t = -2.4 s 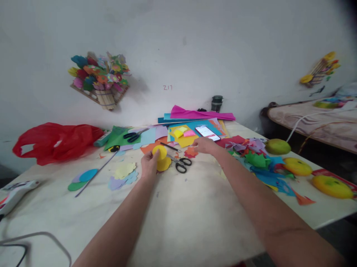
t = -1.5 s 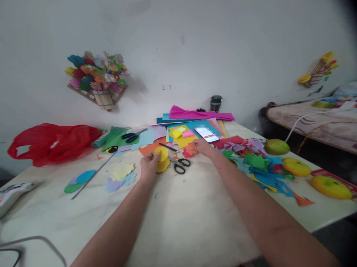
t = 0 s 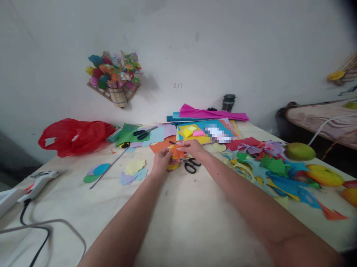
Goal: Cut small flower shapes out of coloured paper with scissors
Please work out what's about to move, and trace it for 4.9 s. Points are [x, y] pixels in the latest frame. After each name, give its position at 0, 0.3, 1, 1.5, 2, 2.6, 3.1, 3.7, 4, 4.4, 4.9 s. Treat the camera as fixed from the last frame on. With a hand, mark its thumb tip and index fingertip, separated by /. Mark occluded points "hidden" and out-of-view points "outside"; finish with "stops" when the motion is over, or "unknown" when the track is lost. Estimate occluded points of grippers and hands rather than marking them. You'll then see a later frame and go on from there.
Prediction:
right hand: [175, 149]/[178, 149] [176, 150]/[178, 151] [177, 147]/[183, 151] [178, 146]/[185, 151] [179, 146]/[185, 151] [179, 145]/[185, 151] [178, 145]/[183, 151] [177, 147]/[183, 152] [177, 147]/[182, 151] [177, 147]/[184, 152] [176, 147]/[185, 153]

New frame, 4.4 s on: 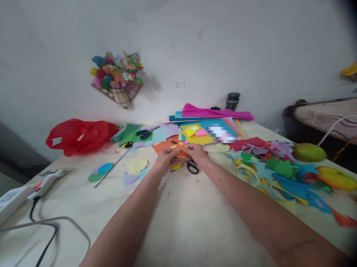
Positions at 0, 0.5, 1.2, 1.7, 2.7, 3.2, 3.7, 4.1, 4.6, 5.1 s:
orange paper flower: [181, 152] [181, 152] [180, 151] [180, 150] [180, 149] [178, 148] stops
right hand: [179, 148]/[187, 152] [179, 147]/[188, 153] [183, 141]/[184, 150] [178, 148]/[187, 153] [179, 146]/[190, 152] [190, 133]/[192, 140] [227, 125]/[228, 128] [215, 137]/[223, 129] [214, 136]/[223, 124] [206, 131]/[212, 129]

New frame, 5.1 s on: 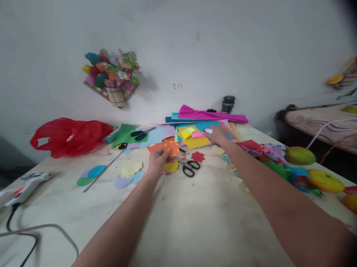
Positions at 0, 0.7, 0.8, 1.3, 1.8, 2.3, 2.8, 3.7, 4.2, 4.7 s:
orange paper flower: [171, 149] [179, 161] [177, 161] [174, 167] stops
left hand: [174, 148]/[170, 153] [181, 160]/[174, 163] [174, 153]/[176, 158] [176, 167]/[174, 168] [178, 167]/[174, 167] [179, 166]/[174, 168] [178, 166]/[173, 169] [172, 161]/[176, 163] [179, 168]/[176, 169] [179, 167]/[176, 167]
right hand: [202, 133]/[208, 131] [175, 157]/[185, 158] unknown

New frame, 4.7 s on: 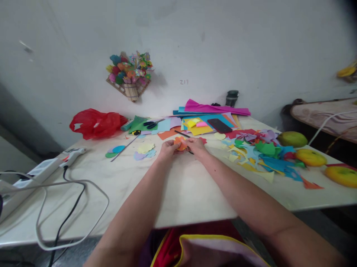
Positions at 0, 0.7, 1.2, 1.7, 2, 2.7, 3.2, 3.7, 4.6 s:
orange paper flower: [181, 144] [175, 141] [171, 140] [170, 138] stops
black-handled scissors with silver blades: [190, 151] [189, 146] [189, 143] [189, 140] [186, 140] [181, 145] [180, 147] stops
left hand: [184, 142]/[181, 145] [179, 140]/[176, 142] [175, 139]/[172, 140] [173, 136]/[171, 137] [171, 135]/[170, 136] [167, 135]/[164, 137] stops
right hand: [182, 137]/[182, 143] [193, 147]/[190, 144] [196, 145]/[191, 141] [185, 142]/[186, 142] [181, 144]/[185, 146] [176, 146]/[179, 150] [174, 148]/[177, 151] stops

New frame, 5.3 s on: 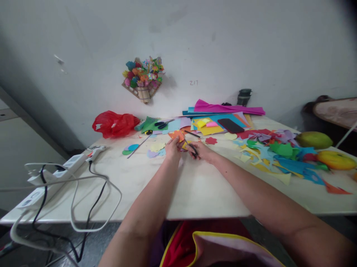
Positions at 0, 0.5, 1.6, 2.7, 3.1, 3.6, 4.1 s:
black-handled scissors with silver blades: [189, 146] [189, 146] [189, 146] [197, 148] [196, 149] stops
right hand: [184, 148]/[188, 151] [184, 150]/[186, 150] [185, 147]/[188, 151] [195, 155]/[197, 153] [195, 156]/[197, 154] stops

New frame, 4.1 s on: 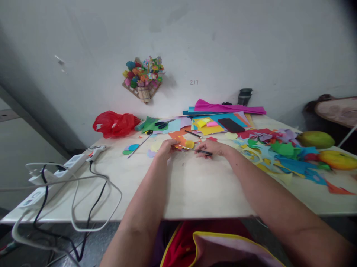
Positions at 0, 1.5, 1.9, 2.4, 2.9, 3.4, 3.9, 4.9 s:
orange paper flower: [180, 142] [180, 141] [180, 141] [179, 142] [173, 137] [175, 137] [180, 138] [181, 138]
left hand: [179, 142]/[178, 141] [180, 143]/[179, 141] [180, 142]/[180, 141] [179, 141]/[177, 141] [173, 136]/[171, 136] [176, 137]/[175, 136] [181, 138]/[179, 137] [182, 138]/[180, 138]
right hand: [195, 157]/[196, 156] [193, 156]/[195, 156] [193, 157]/[195, 156] [194, 158]/[195, 155] [197, 152]/[197, 152] [195, 148]/[197, 148] [192, 148]/[195, 149] [191, 147]/[197, 149]

